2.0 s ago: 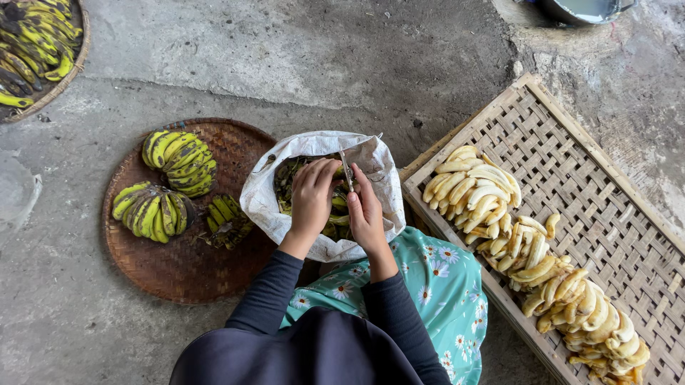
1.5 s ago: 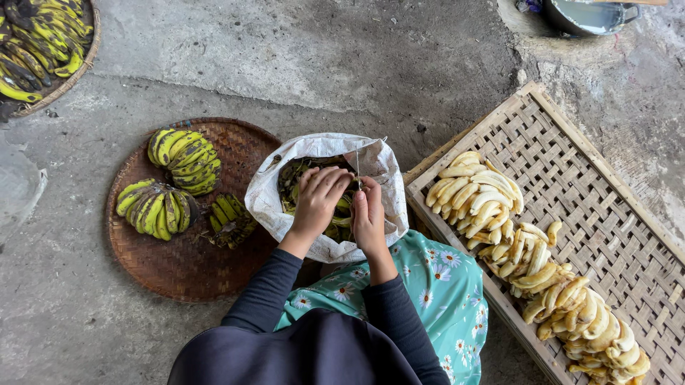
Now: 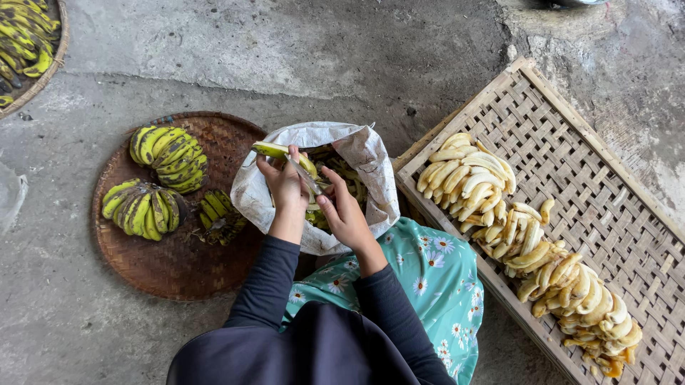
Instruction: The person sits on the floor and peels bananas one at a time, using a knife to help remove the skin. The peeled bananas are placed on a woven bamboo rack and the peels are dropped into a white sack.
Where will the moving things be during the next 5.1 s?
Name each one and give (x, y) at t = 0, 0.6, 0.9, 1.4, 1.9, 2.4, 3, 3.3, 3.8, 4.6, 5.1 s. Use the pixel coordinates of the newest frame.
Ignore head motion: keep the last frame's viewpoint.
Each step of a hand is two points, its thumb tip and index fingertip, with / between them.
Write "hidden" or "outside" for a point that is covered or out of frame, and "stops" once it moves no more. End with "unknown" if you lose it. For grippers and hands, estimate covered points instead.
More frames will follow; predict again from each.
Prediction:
kitchen knife with dark handle: (312, 185) (350, 166) (381, 163) (356, 178) (346, 184) (395, 178) (354, 178) (359, 179) (311, 196) stops
single banana: (287, 157) (308, 162) (303, 191) (330, 192) (316, 206) (305, 201) (325, 197) (283, 178) (281, 156) (279, 151) (280, 150)
left hand: (294, 148)/(265, 144) (309, 159)/(315, 150) (297, 192)/(313, 182) (323, 185)/(323, 181) (311, 173)/(324, 176) (303, 180)/(314, 167) (295, 168)/(329, 155) (265, 151)/(267, 137) (250, 133)/(264, 124) (245, 127)/(262, 117) (244, 124)/(264, 114)
right hand: (320, 200)/(325, 171) (350, 176)/(350, 154) (382, 167)/(384, 150) (344, 178)/(337, 173) (332, 188)/(328, 190) (393, 166)/(386, 168) (336, 179)/(336, 180) (340, 177)/(342, 176) (318, 201)/(306, 178) stops

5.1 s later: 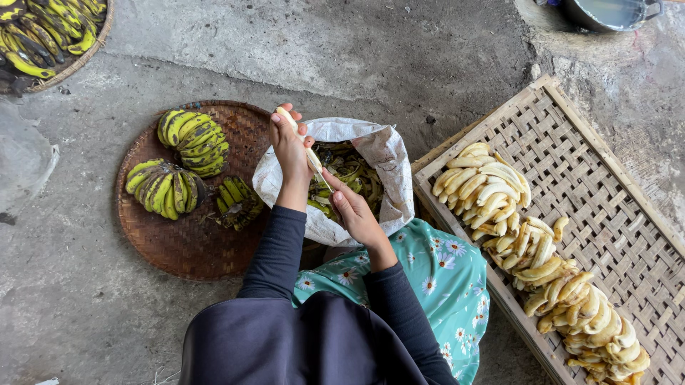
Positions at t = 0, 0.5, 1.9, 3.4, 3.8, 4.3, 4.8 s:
kitchen knife with dark handle: (329, 187) (334, 185) (359, 175) (361, 190) (362, 191) (358, 194) (353, 191)
single banana: (302, 142) (318, 152) (332, 149) hidden hidden hidden hidden
small dark green banana bunch: (238, 201) (238, 201) (238, 201) (237, 202) (246, 208) (245, 207) (252, 204)
left hand: (271, 114)/(290, 107) (292, 124)/(309, 120) (332, 145)/(333, 128) (214, 210)/(224, 228) (242, 204)/(245, 214) (255, 212)/(258, 214) (248, 216)/(231, 208)
right hand: (335, 194)/(325, 172) (338, 190)/(332, 166) (357, 184)/(366, 170) (370, 183)/(350, 180) (370, 185)/(351, 182) (366, 187)/(348, 187) (359, 187)/(342, 187)

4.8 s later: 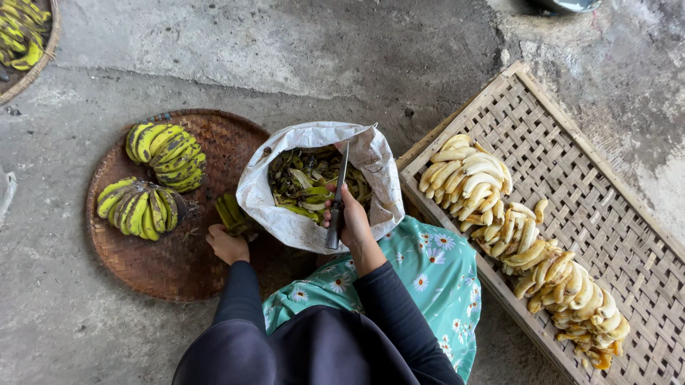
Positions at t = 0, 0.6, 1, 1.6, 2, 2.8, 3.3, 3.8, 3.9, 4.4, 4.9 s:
kitchen knife with dark handle: (339, 192) (334, 175) (330, 174) (344, 167) (342, 181) (352, 173) (341, 180) (380, 176) (388, 177) (359, 168) (368, 172)
single banana: (223, 215) (260, 147) (312, 168) (325, 179) (284, 144) (310, 161) (301, 159) (314, 199) (308, 197) (333, 187) (328, 186)
left hand: (233, 227)/(215, 220) (268, 148)/(252, 132) (313, 171)/(316, 152) (317, 181)/(330, 165) (277, 143)/(268, 124) (320, 163)/(297, 141) (307, 163)/(293, 158) (312, 209)/(324, 189) (307, 206)/(322, 188) (325, 178)/(326, 185) (280, 163)/(301, 179)
right hand: (345, 188)/(327, 189) (334, 182)/(341, 158) (333, 186)/(344, 155) (349, 175)/(338, 176) (352, 168)/(335, 186) (326, 187)/(334, 174) (323, 186)/(330, 175) (374, 166)/(373, 169) (383, 166)/(383, 169) (344, 174)/(338, 170) (353, 170)/(347, 172)

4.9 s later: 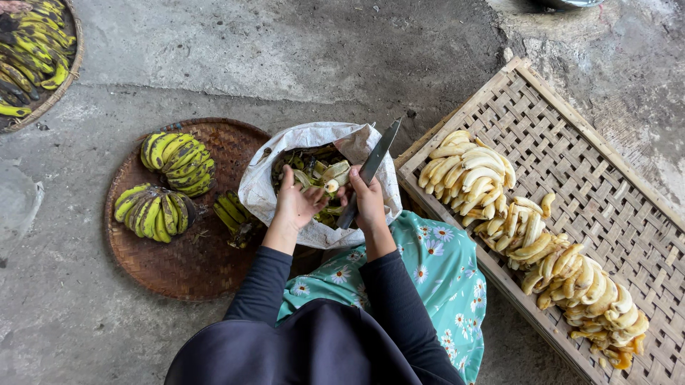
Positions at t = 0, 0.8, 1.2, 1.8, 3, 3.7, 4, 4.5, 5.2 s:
kitchen knife with dark handle: (368, 171) (376, 167) (359, 170) (354, 175) (349, 183) (317, 189) (314, 188) (317, 190) hidden
single banana: (331, 186) (310, 179) (320, 179) (271, 170) (285, 173) (291, 154) (290, 153) (297, 156) (314, 179)
left hand: (284, 166)/(306, 182) (302, 168)/(310, 160) (315, 169)/(316, 160) (255, 146)/(253, 131) (262, 151)/(269, 142) (264, 135)/(277, 125) (254, 134)/(270, 120) (265, 133)/(282, 125) (301, 153)/(311, 146)
right hand: (353, 169)/(348, 171) (358, 166)/(358, 162) (337, 179)/(341, 169) (343, 184)/(349, 167) (346, 187)/(365, 157) (321, 195)/(315, 170) (320, 199)/(317, 170) (321, 196)/(317, 169) (323, 190)/(318, 167)

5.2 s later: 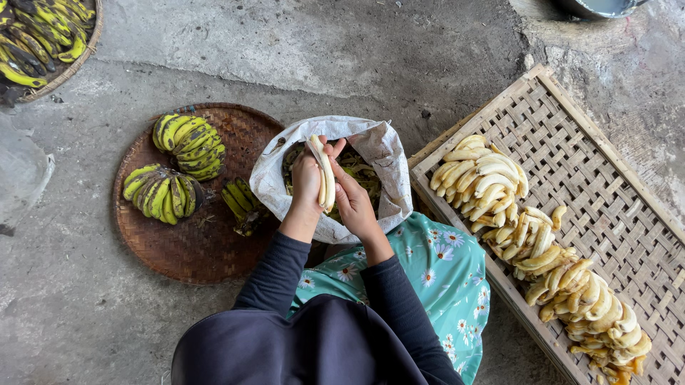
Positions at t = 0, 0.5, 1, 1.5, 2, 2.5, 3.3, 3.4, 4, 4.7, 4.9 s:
kitchen knife with dark handle: hidden hidden (343, 171) (329, 175) (322, 170) (355, 182) (357, 186) (357, 188) (354, 188) (351, 170) (352, 164)
single banana: (324, 172) (323, 172) (325, 132) (514, 175) (513, 169) (512, 162) stops
single banana: hidden hidden hidden hidden hidden hidden (239, 205) (245, 211) (233, 186) (210, 140) (311, 136)
small dark green banana bunch: (243, 205) (243, 205) (243, 205) (243, 205) (243, 205) (243, 205) (251, 203) (257, 207) (254, 206) stops
left hand: (314, 145)/(324, 139) (316, 148)/(332, 136) (337, 130)/(309, 106) (521, 161)/(523, 162) (538, 157)/(568, 133) (174, 173)/(125, 192) (266, 214)/(246, 212) (266, 217)/(242, 212) (268, 213)/(254, 191) (218, 146)/(203, 140) (310, 144)/(306, 121)
right hand: (334, 185)/(330, 161) (337, 187)/(340, 158) (340, 177)/(349, 161) (323, 182)/(330, 168) (320, 185)/(330, 169) (345, 183)/(353, 169) (346, 187)/(352, 173) (346, 188)/(353, 173) (343, 189)/(349, 175) (344, 175)/(350, 155) (351, 177)/(359, 151)

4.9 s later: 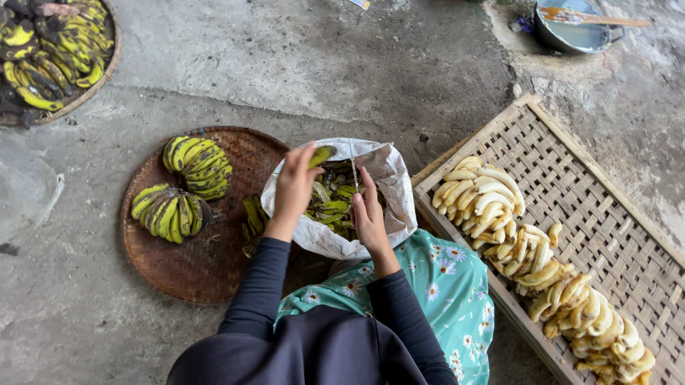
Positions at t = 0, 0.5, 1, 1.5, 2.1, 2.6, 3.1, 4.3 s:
kitchen knife with dark handle: (356, 184) (349, 184) (354, 182) (364, 199) (329, 199) (325, 201) (348, 191) (382, 175)
single banana: (318, 157) (333, 180) (342, 185) (295, 147) (304, 161) (302, 166) (307, 167) (312, 227)
left hand: (317, 165)/(314, 143) (335, 185)/(339, 166) (334, 194)/(345, 178) (287, 151)/(273, 133) (295, 159)/(284, 149) (292, 163)/(281, 157) (297, 164)/(294, 156) (314, 209)/(329, 209)
right hand: (355, 196)/(363, 172) (348, 197)/(363, 168) (355, 191)/(358, 181) (374, 183)/(355, 197) (333, 210)/(338, 177) (330, 214)/(329, 183) (351, 203)/(349, 179) (379, 183)/(380, 165)

